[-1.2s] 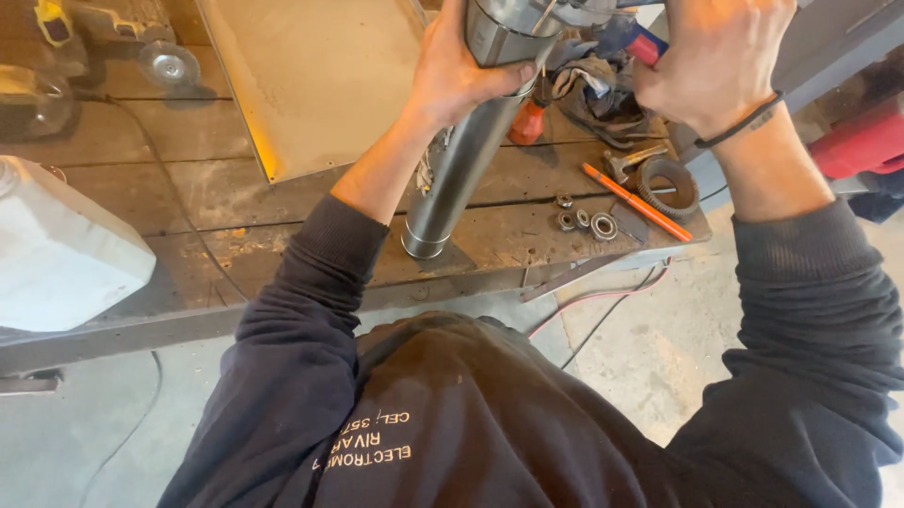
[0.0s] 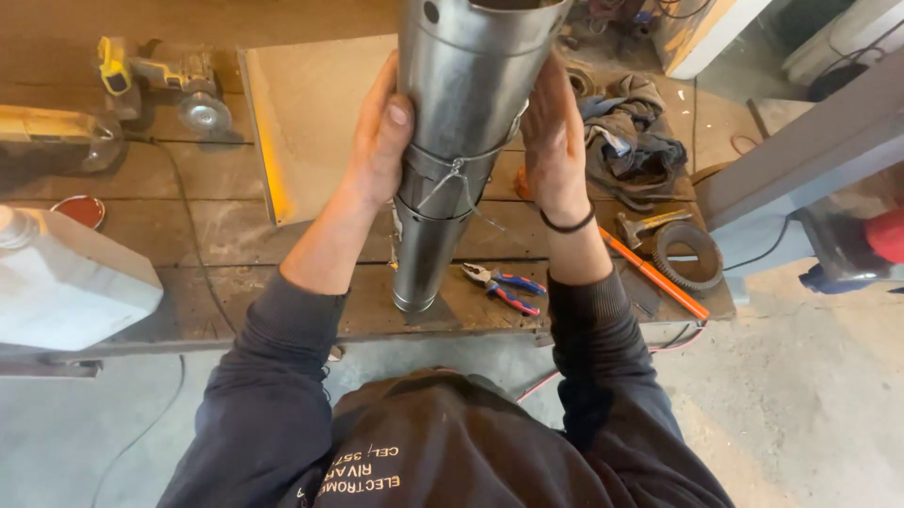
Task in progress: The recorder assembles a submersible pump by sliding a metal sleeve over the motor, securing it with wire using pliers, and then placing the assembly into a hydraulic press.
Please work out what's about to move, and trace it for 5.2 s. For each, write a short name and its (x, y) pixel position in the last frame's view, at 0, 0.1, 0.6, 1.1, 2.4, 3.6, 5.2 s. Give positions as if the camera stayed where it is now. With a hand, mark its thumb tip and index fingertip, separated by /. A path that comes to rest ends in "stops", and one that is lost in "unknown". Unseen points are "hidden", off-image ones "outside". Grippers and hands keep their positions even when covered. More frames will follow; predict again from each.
steel cylindrical pump with wired sleeve: (455, 162) (458, 155) (459, 176) (456, 177) (467, 158) (469, 140) (451, 169)
left hand: (394, 106)/(426, 39) (410, 116)/(433, 45) (407, 126)/(420, 82) (418, 138)/(416, 69) (407, 155)/(396, 87) (483, 155)/(424, 70) (429, 213)/(407, 147)
right hand: (552, 131)/(539, 56) (551, 110)/(518, 43) (551, 120)/(516, 78) (574, 107)/(515, 63) (533, 161)/(519, 99) (506, 162)/(448, 71) (499, 193)/(478, 133)

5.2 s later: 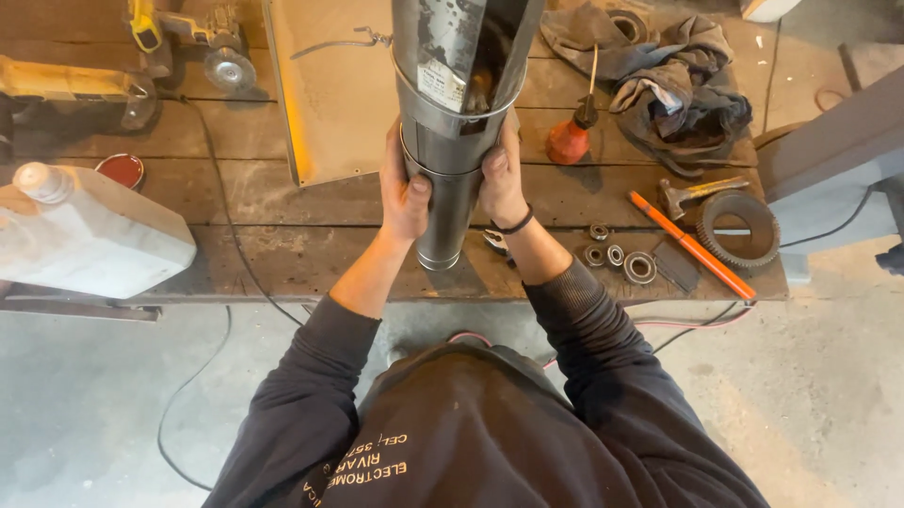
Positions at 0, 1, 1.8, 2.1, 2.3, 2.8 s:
steel cylindrical pump with wired sleeve: (449, 134) (445, 125) (476, 132) (470, 121) (444, 116) (434, 103)
left hand: (419, 183)/(405, 108) outside outside (444, 92)/outside (421, 143)/(357, 78) (423, 199)/(398, 113)
right hand: (500, 161)/(486, 92) outside outside (555, 97)/outside (487, 156)/(481, 90) (460, 184)/(452, 112)

